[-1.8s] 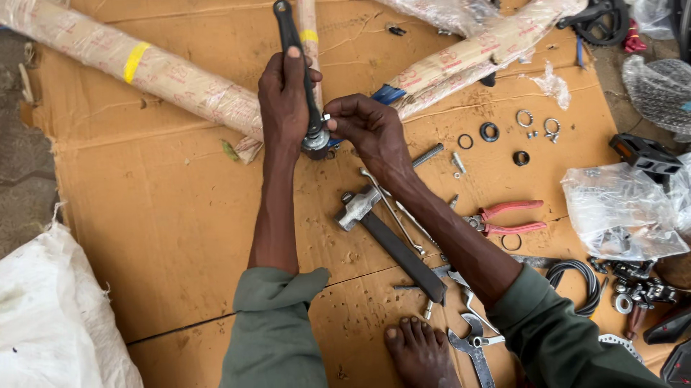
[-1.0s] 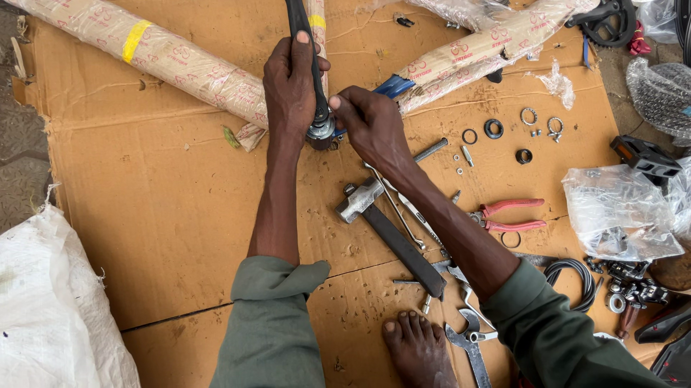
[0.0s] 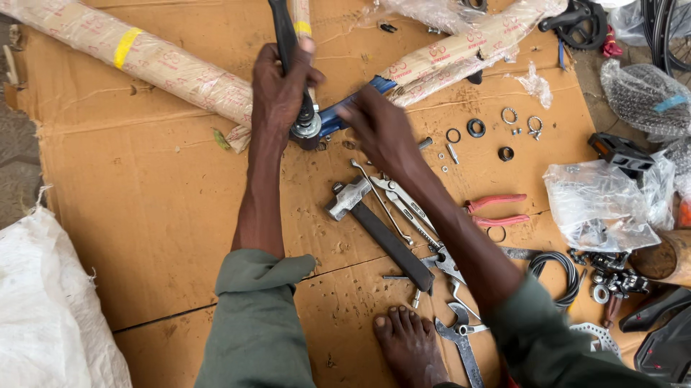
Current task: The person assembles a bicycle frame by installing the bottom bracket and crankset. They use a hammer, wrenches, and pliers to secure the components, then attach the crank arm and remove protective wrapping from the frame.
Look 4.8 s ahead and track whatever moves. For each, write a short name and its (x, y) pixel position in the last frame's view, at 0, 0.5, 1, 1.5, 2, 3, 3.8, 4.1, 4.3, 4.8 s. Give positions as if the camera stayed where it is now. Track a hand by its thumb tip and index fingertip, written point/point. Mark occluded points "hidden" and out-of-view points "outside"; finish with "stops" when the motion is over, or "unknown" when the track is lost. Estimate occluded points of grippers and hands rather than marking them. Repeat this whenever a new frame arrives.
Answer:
black crank arm: (292, 56) (269, 62) (270, 59) (274, 56) (275, 52) (275, 44) (255, 31) (255, 32) (259, 39) (274, 52)
silver ring wrench: (382, 203) (389, 174) (341, 131) (348, 148) (356, 121) (334, 75) (312, 44) (314, 50) (310, 52) (369, 61)
left hand: (304, 41)/(303, 59) (286, 48)/(279, 62) (292, 49)/(286, 58) (297, 46)/(289, 55) (295, 45)/(294, 55) (299, 49)/(293, 55) (289, 35)/(291, 57) (290, 38)/(290, 57) (288, 43)/(290, 60) (281, 40)/(270, 44)
right hand: (346, 114)/(355, 117) (400, 197)/(395, 193) (355, 160)/(344, 126) (370, 166)/(344, 139) (361, 123)/(354, 103) (339, 19)/(339, 28) outside outside outside (358, 71)/(364, 81)

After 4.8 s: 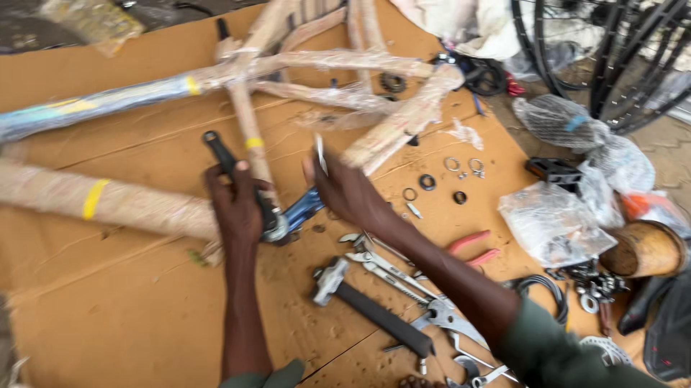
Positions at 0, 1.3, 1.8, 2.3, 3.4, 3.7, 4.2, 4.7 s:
black crank arm: (238, 178) (95, 213) stops
wrapped blue bicycle frame: (254, 142) (180, 167) (198, 169) (208, 167) (190, 169) stops
silver ring wrench: (322, 157) (449, 246) stops
clear plastic wrap strip: hidden (376, 173) (373, 175) (382, 182) (371, 221) (385, 210) (382, 203) (423, 191)
left hand: (242, 160)/(232, 162) (309, 218)/(275, 170) (381, 201)/(379, 198) (350, 131)/(337, 136) (387, 270)/(392, 263) (359, 166)/(349, 163) (425, 221)/(432, 203) (413, 201)/(409, 209)
right hand: (314, 168)/(321, 173) (424, 156)/(418, 159) (384, 185)/(379, 156) (401, 197)/(412, 195) (394, 182)/(387, 169) (412, 158)/(418, 150) (442, 163)/(424, 167) (402, 122)/(399, 128)

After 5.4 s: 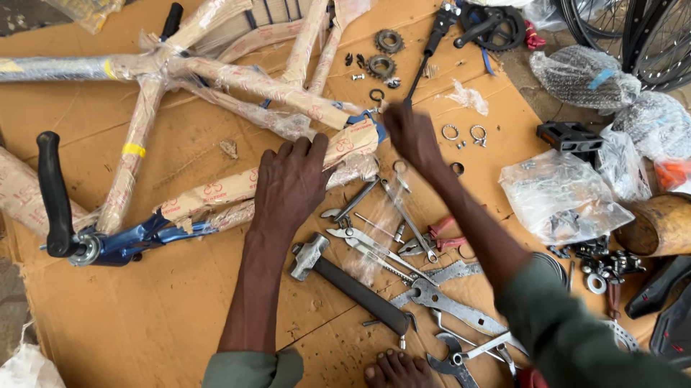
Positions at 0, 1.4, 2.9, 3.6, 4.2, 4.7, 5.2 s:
clear plastic wrap strip: (380, 221) (422, 283) (352, 324) (326, 262) (311, 281) (118, 351) (98, 325)
printed brown paper wrap: (335, 149) (334, 146) (330, 145) (153, 205) (336, 253) outside (39, 291)
left hand: (336, 169)/(319, 142) (331, 169)/(300, 97) (335, 155)/(312, 149) (174, 210)/(211, 214) (364, 279)/(356, 266) (136, 286)/(69, 275) (246, 201)/(233, 173)
right hand: (384, 116)/(386, 115) (491, 323)/(507, 329) (367, 299)/(370, 310) (358, 199)/(347, 201) (367, 189)/(354, 189) (304, 199)/(306, 180) (279, 199)/(283, 180)

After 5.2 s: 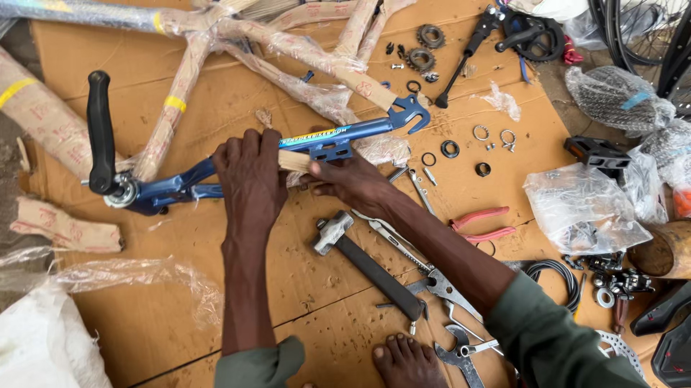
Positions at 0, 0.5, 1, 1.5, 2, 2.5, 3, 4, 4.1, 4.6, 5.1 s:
black kickstand: (468, 54) (468, 54) (472, 43) (470, 79) (340, 222) (343, 221) (353, 228) (355, 233) (355, 232) (357, 238) (353, 237)
corrugated cardboard scrap: (295, 162) hidden hidden hidden (354, 367) stops
left hand: (282, 170)/(276, 140) (268, 184)/(270, 137) (267, 166)/(273, 143) (318, 132)/(297, 97) (263, 155)/(324, 137) (349, 175)/(360, 186) (363, 188)/(358, 208) (364, 198)/(356, 218) (362, 199)/(355, 217) (352, 196)/(355, 218) (350, 198)/(346, 214)
right hand: (315, 173)/(317, 156) (359, 307)/(343, 305) (434, 85)/(450, 90) (479, 193)/(455, 166) (383, 294)/(362, 310) (396, 180)/(381, 198) (387, 190)/(381, 193) (388, 204)/(368, 200) (384, 217)/(368, 204) (369, 200)/(367, 214) (369, 211)/(351, 202)

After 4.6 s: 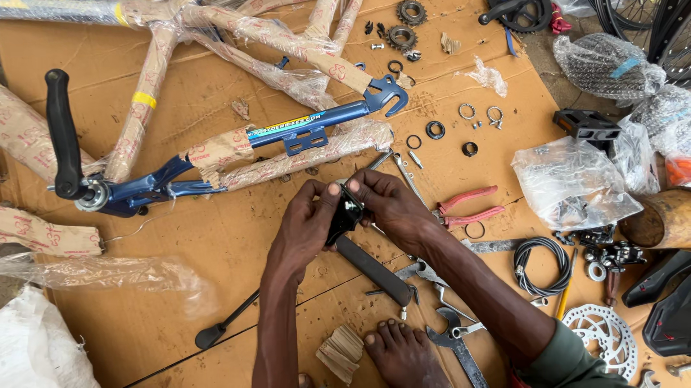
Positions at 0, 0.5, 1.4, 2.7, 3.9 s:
black kickstand: (337, 224) (330, 224) (328, 223) (317, 228) (294, 215)
left hand: (330, 182)/(337, 204) (328, 184)/(328, 201) (323, 183)/(322, 200) (292, 136)/(300, 174) (292, 128)/(300, 151)
right hand: (350, 185)/(349, 199) (348, 196)/(331, 188) (347, 184)/(329, 186) (317, 137)/(327, 137) (402, 186)/(393, 180)

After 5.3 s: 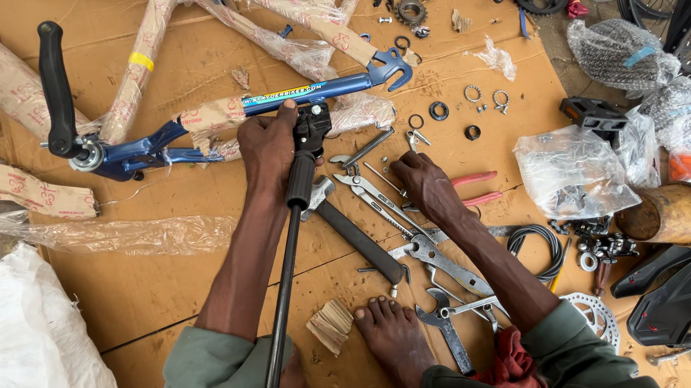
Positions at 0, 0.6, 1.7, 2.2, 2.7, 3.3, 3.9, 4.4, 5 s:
black kickstand: (298, 194) (297, 188) (309, 187) (312, 186) (315, 184) (314, 184) (314, 185) (312, 187) (307, 186)
left hand: (290, 98)/(297, 128) (294, 98)/(297, 118) (296, 98)/(270, 117) (296, 98)/(272, 115) (296, 97)/(272, 114) (295, 98)/(271, 114) (295, 96)/(269, 111) (295, 97)/(270, 114) (294, 98)/(269, 107)
right hand: (400, 176)/(395, 166) (381, 165)/(381, 157) (305, 128)/(296, 129) (310, 134)/(304, 134) (312, 131)/(307, 130) (325, 123)/(301, 130) (319, 126)/(304, 131) (320, 129)/(298, 135) (315, 121)/(299, 127)

